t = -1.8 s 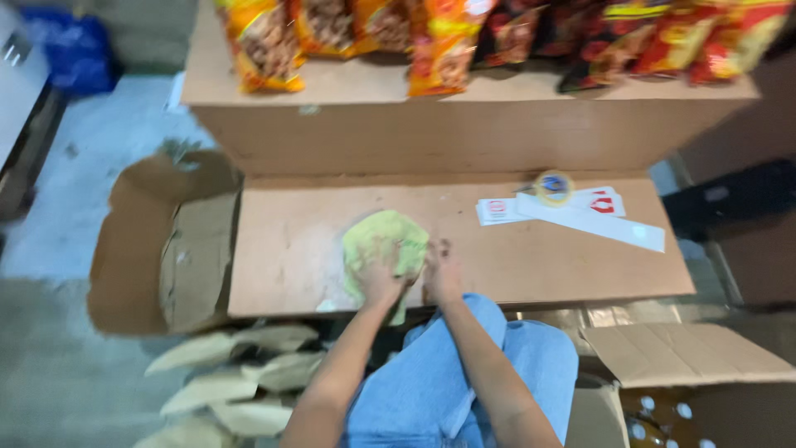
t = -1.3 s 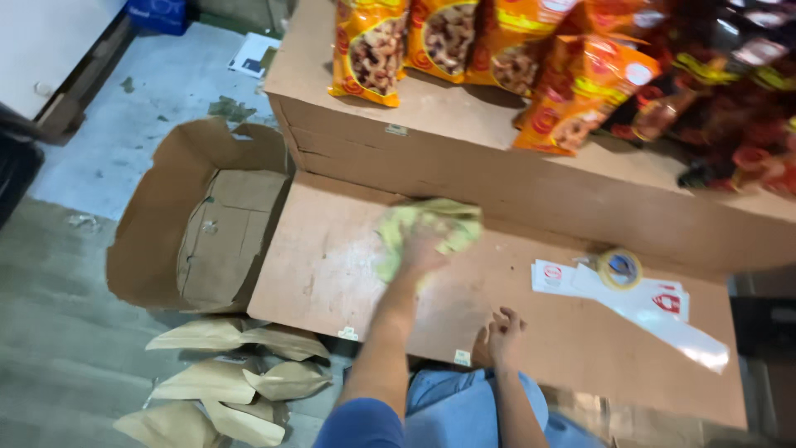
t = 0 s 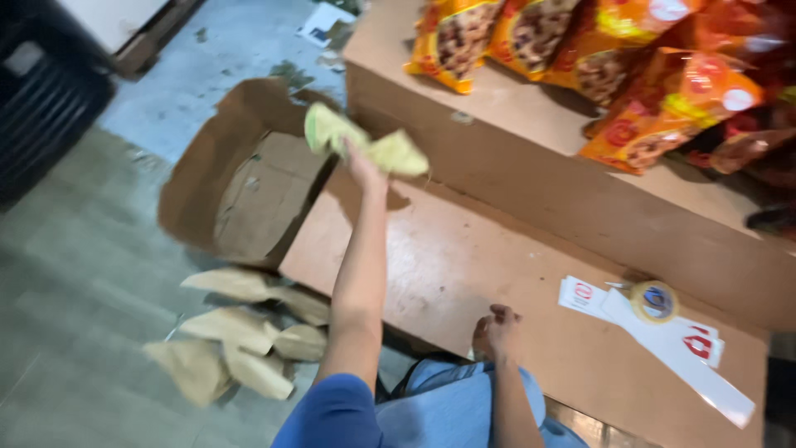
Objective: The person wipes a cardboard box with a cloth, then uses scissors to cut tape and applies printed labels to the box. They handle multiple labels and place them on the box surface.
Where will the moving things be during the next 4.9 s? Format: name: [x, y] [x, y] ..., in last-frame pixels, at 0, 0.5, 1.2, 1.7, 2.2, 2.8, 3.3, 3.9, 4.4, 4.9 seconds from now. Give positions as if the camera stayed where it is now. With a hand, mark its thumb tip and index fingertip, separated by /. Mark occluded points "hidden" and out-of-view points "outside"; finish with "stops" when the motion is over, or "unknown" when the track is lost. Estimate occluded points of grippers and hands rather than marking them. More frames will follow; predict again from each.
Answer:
yellow-green cloth: [364, 142] [506, 193] [505, 221] [545, 243] [467, 227] [437, 241] stops
roll of clear tape: [654, 301] [654, 301] [654, 301] [659, 300] [630, 354] [606, 351] stops
Regular chicharon 55g label: [678, 356] [678, 356] [678, 356] [678, 356] [678, 356] [678, 356] [694, 362] [692, 401] [673, 365] [558, 268]
left hand: [334, 133]/[342, 138] [508, 153]/[486, 185] [547, 265]/[545, 248] [577, 286]/[592, 263] [503, 279]/[508, 254] [684, 355]/[699, 330] [661, 350]/[685, 322] [687, 403]/[687, 385] [628, 365]/[627, 345] [588, 296]/[582, 289]
right hand: [489, 316]/[495, 306] [488, 314]/[497, 307] [545, 325]/[553, 316] [636, 313]/[647, 304] [615, 371]/[623, 362] [651, 373]/[673, 369] [673, 372]/[675, 373] [702, 381]/[695, 376] [710, 371]/[720, 368] [613, 361]/[630, 349]

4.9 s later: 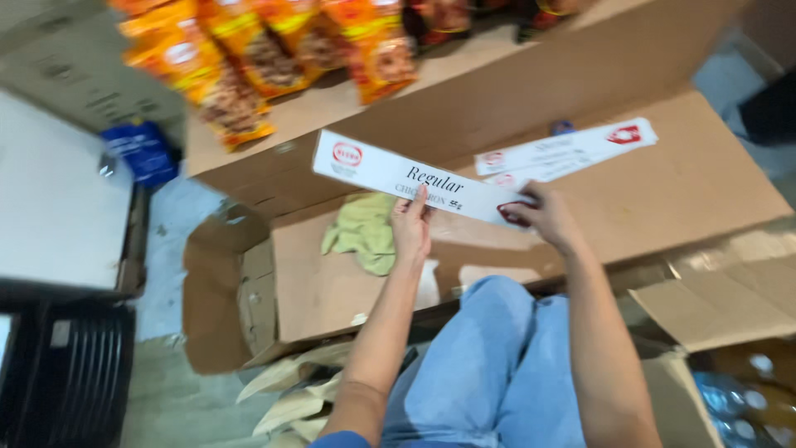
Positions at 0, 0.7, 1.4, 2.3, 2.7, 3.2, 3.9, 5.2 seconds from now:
yellow-green cloth: [363, 231] [363, 231] [363, 231] [320, 249] [368, 246] [367, 283] [399, 244] [344, 250]
Regular chicharon 55g label: [425, 182] [405, 233] [427, 214] [474, 212] [363, 314] [406, 253] [314, 262] [429, 301]
left hand: [429, 186]/[427, 184] [279, 267]/[293, 259] [231, 300]/[206, 297] [312, 264]/[313, 268] [367, 341]/[344, 281] [362, 345]/[354, 296] [347, 280]/[335, 260] [262, 264]/[306, 253]
right hand: [496, 215]/[507, 196] [480, 254]/[491, 242] [472, 257]/[479, 243] [496, 263]/[501, 249] [357, 308]/[332, 305] [441, 251]/[419, 245] [315, 383]/[287, 373] [507, 428]/[501, 413]

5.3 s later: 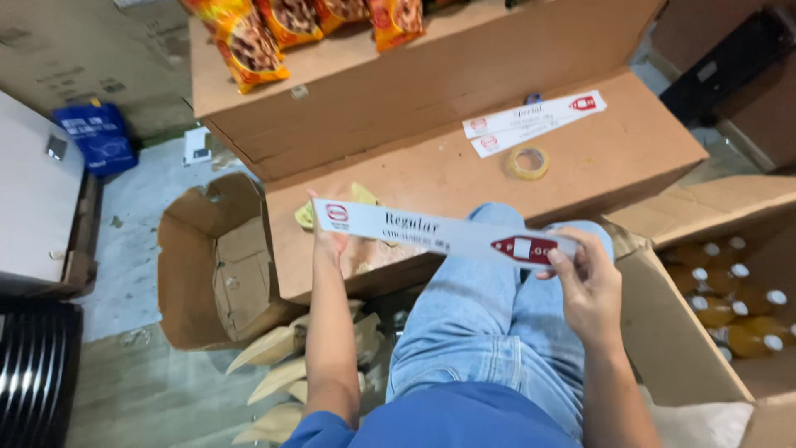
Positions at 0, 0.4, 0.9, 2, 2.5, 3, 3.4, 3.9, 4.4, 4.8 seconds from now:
Regular chicharon 55g label: [442, 234] [476, 232] [493, 203] [499, 173] [494, 174] [489, 175] [501, 162] [503, 154] outside [571, 21]
Special chicharon 130g label: [534, 115] [534, 115] [534, 115] [539, 110] [531, 101] [407, 149] [403, 159] stops
left hand: [304, 191]/[346, 187] [366, 216]/[375, 212] [400, 200]/[396, 188] [515, 129]/[507, 98] [506, 104]/[511, 93] [389, 150]/[386, 134] [465, 172]/[455, 157] [454, 143]/[452, 128] outside [508, 45]/[516, 26]
right hand: [559, 256]/[560, 238] [587, 249]/[596, 229] [594, 213]/[601, 203] [569, 168]/[575, 163] [566, 168]/[569, 162] [561, 165]/[565, 159] [572, 154]/[579, 145] [588, 143]/[603, 136] [594, 135]/[583, 134] [558, 147]/[555, 139]

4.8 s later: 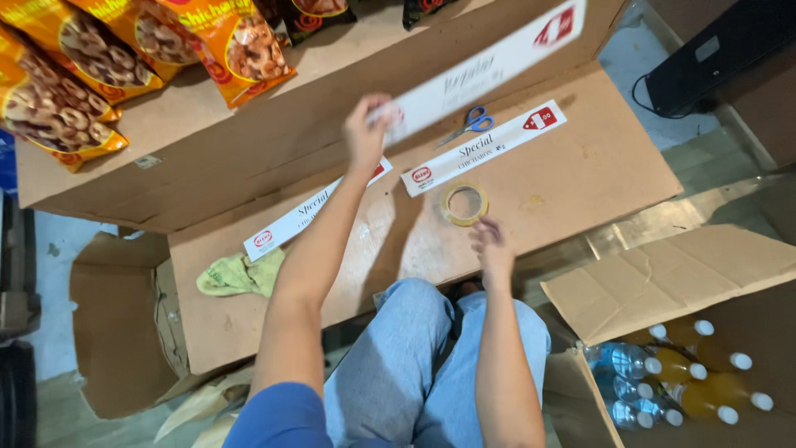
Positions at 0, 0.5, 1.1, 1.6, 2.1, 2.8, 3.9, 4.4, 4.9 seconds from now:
roll of clear tape: [465, 204] [437, 225] [328, 341] [297, 385] [288, 368] [311, 395] [285, 359] [307, 377] [301, 378]
Regular chicharon 55g label: [479, 71] [365, 219] [363, 229] stops
left hand: [393, 112]/[397, 89] [334, 239]/[318, 218] [269, 406]/[273, 395] outside [253, 438]/[244, 433] outside outside/[239, 440] outside outside
right hand: [478, 225]/[476, 212] [425, 244]/[424, 230] [311, 405]/[299, 375] outside/[267, 435] [270, 447]/[259, 413] [280, 425]/[284, 442] [238, 385]/[256, 399] [265, 400]/[276, 419] [257, 412]/[265, 428]

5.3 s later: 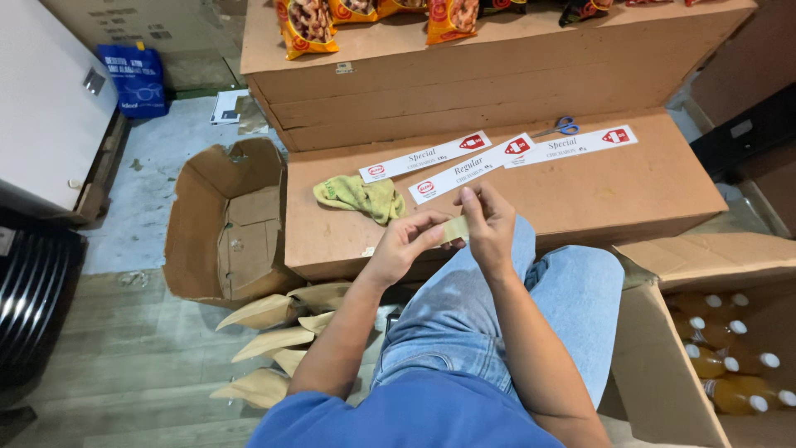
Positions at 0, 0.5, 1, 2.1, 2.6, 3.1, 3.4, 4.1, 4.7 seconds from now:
roll of clear tape: [451, 230] [436, 238] [454, 236] [454, 230] [455, 230] [458, 226] [461, 225] [442, 234] [422, 245]
left hand: [448, 234]/[459, 230] [436, 249]/[455, 238] [443, 257]/[458, 240] [441, 236]/[458, 235] [447, 226]/[457, 238] [444, 234]/[465, 224] [449, 229]/[468, 222] [446, 236]/[445, 235] [435, 247]/[419, 252]
right hand: [469, 197]/[460, 208] [451, 210]/[446, 219] [479, 201]/[467, 213] [476, 196]/[466, 209] [473, 194]/[463, 207] [485, 194]/[475, 205] [484, 194]/[474, 207] [449, 213]/[444, 216] [435, 260]/[422, 254]

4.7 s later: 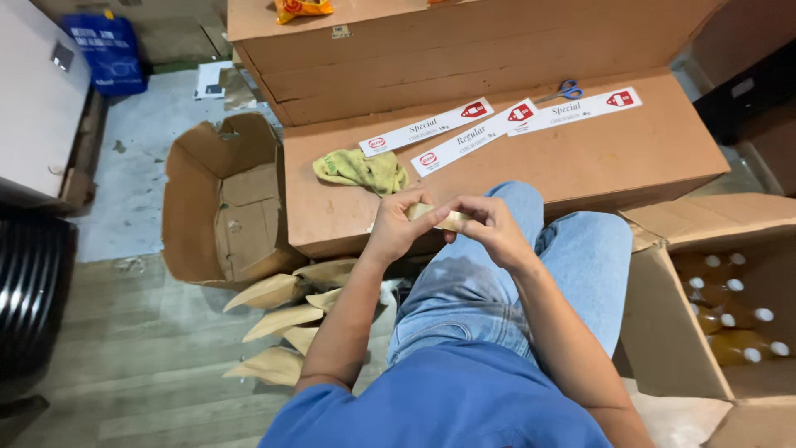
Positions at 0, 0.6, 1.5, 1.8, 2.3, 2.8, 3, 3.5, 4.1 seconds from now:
roll of clear tape: [439, 218] [445, 220] [451, 215] [452, 211] [466, 226] [467, 229] [465, 227] [476, 217] [482, 219]
left hand: [453, 219]/[436, 225] [449, 221]/[442, 226] [457, 215]/[448, 221] [445, 209]/[442, 214] [474, 235]/[487, 228] [470, 237]/[483, 225] [474, 234]/[482, 223] [472, 236]/[484, 223] [481, 231]/[481, 228]
right hand: [454, 233]/[440, 227] [476, 233]/[465, 213] [478, 231]/[465, 209] [480, 224]/[466, 202] [488, 203]/[474, 199] [494, 200]/[477, 190] [492, 203]/[475, 193] [495, 191]/[479, 189] [506, 192]/[487, 201]

